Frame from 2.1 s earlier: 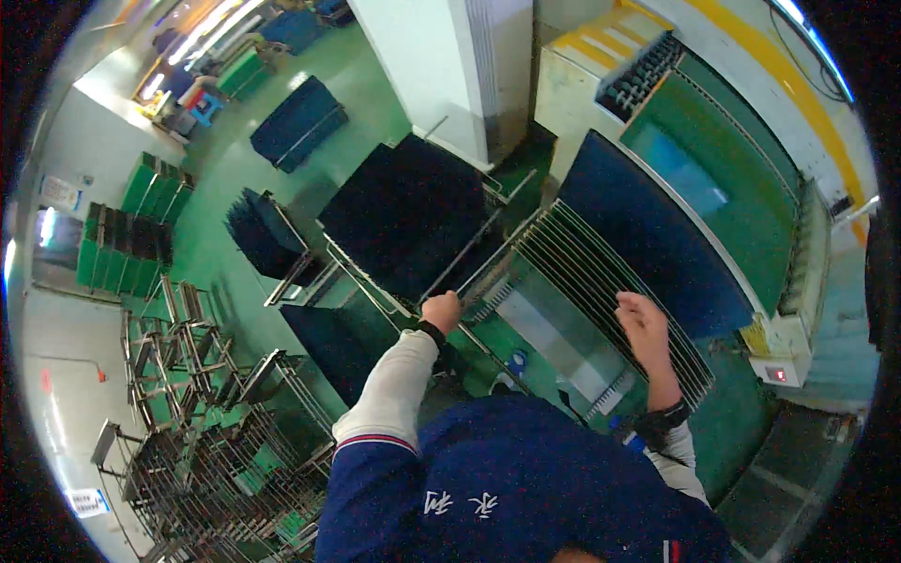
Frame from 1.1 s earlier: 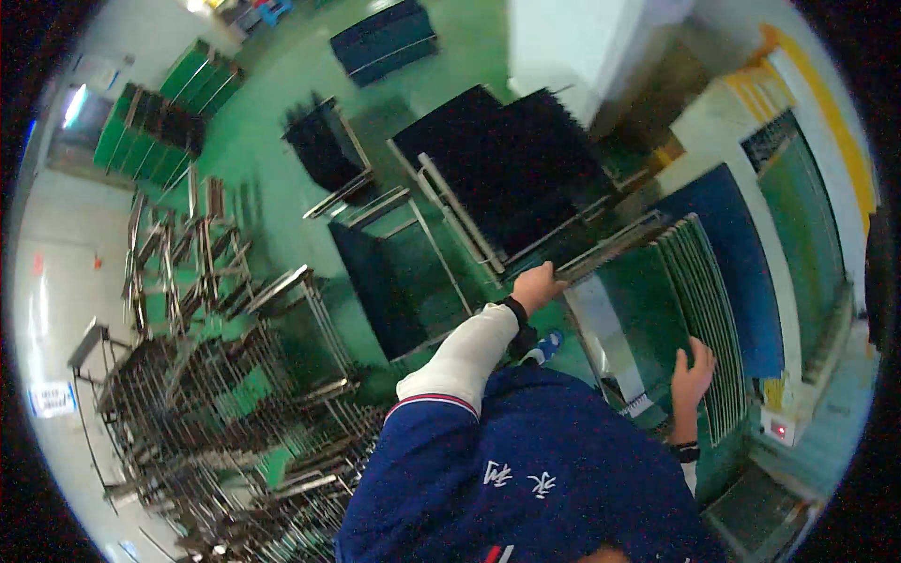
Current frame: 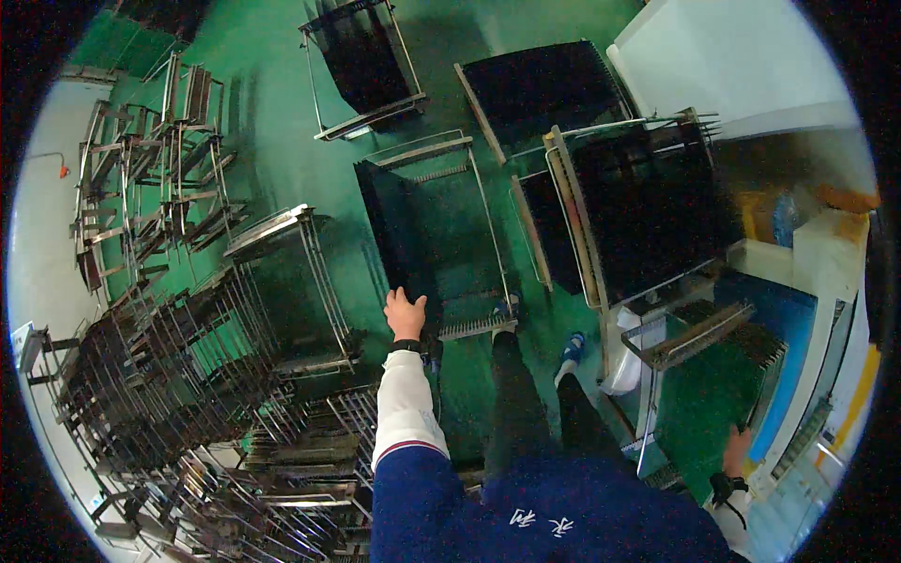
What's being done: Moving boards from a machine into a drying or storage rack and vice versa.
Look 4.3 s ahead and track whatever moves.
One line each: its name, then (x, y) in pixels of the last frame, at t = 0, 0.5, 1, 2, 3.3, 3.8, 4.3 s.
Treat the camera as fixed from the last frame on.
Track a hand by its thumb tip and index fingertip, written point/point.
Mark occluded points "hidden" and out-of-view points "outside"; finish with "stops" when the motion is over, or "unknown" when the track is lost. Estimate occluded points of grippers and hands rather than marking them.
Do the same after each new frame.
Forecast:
bunch of dark blue sheets: (389, 242) (389, 239) (385, 233) (379, 251) (847, 410) (784, 457) (760, 413)
green circuit board: (715, 398) (715, 398) (715, 398) (715, 398) (710, 421) (700, 416) (689, 419)
left hand: (421, 299)/(399, 288) (412, 286)/(389, 279) (409, 281)/(389, 274) (374, 278)/(361, 286) unknown
right hand: (736, 427)/(741, 426) (738, 430)/(745, 426) (734, 433)/(741, 430) (730, 435)/(734, 433) (712, 422)/(718, 418) (712, 411)/(718, 405) (714, 406)/(717, 401)

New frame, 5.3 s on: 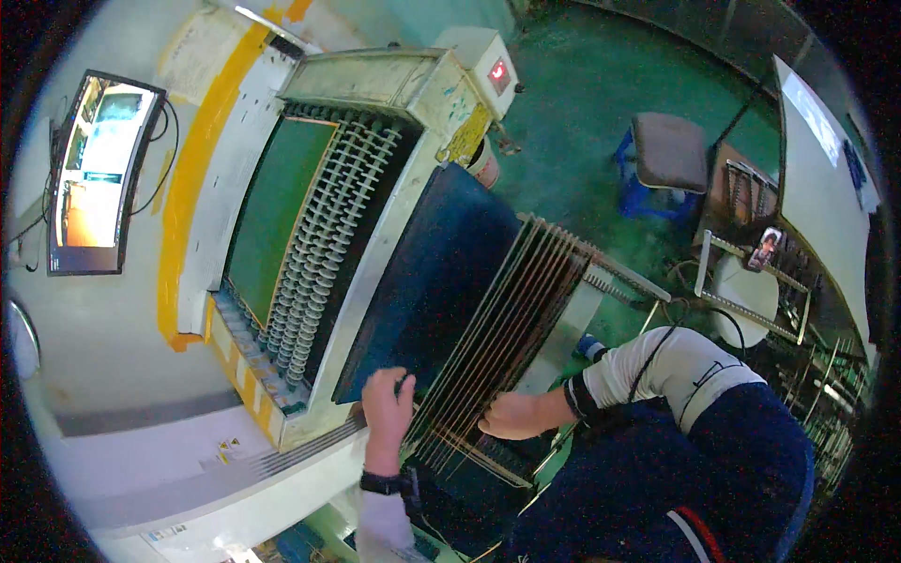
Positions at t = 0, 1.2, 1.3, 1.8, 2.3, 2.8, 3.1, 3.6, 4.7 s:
bunch of dark blue sheets: (429, 284) hidden hidden (419, 335) stops
green circuit board: (524, 363) (340, 493) (315, 473) (323, 331) (335, 286) (329, 276) (319, 275) (315, 299) (308, 281)
left hand: (409, 382)/(402, 377) (507, 458)/(501, 459) (507, 458)/(501, 459) (511, 445)/(500, 444) (509, 455)/(506, 453) (514, 454)/(507, 454) (514, 454)/(506, 454) (512, 457)/(497, 458) (510, 450)/(499, 449)
right hand: (497, 428)/(497, 421) (449, 417)/(445, 393) (446, 380)/(431, 354) (425, 265)/(420, 259) (410, 259)/(416, 261) (399, 260)/(400, 265) (393, 255)/(395, 260) (391, 242)/(394, 246) (542, 386)/(526, 375)

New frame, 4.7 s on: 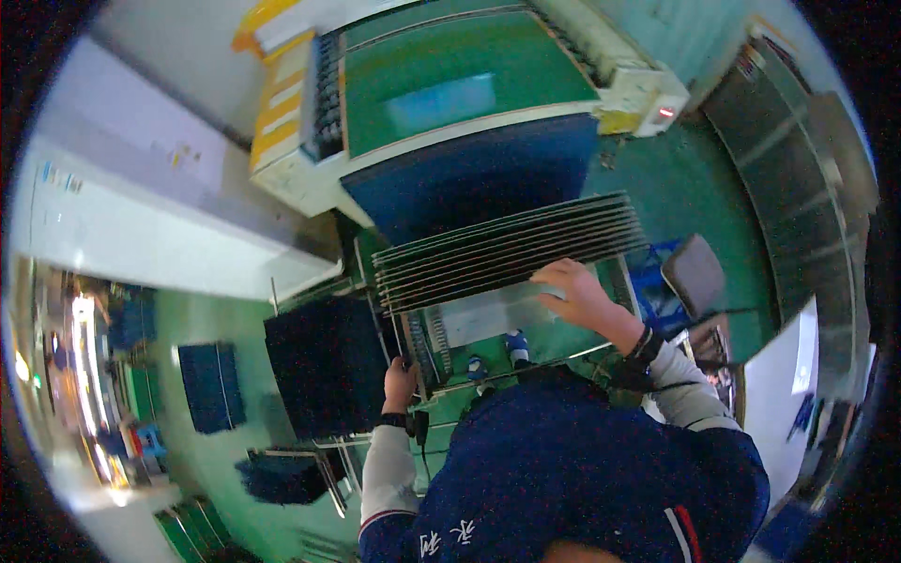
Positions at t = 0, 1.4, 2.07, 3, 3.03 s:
left hand: (419, 363)/(407, 357) (403, 358)/(394, 344) (402, 361)/(399, 346) (406, 375)/(406, 357) (407, 374)/(406, 357)
right hand: (545, 298)/(540, 280) (521, 288)/(523, 285) stops

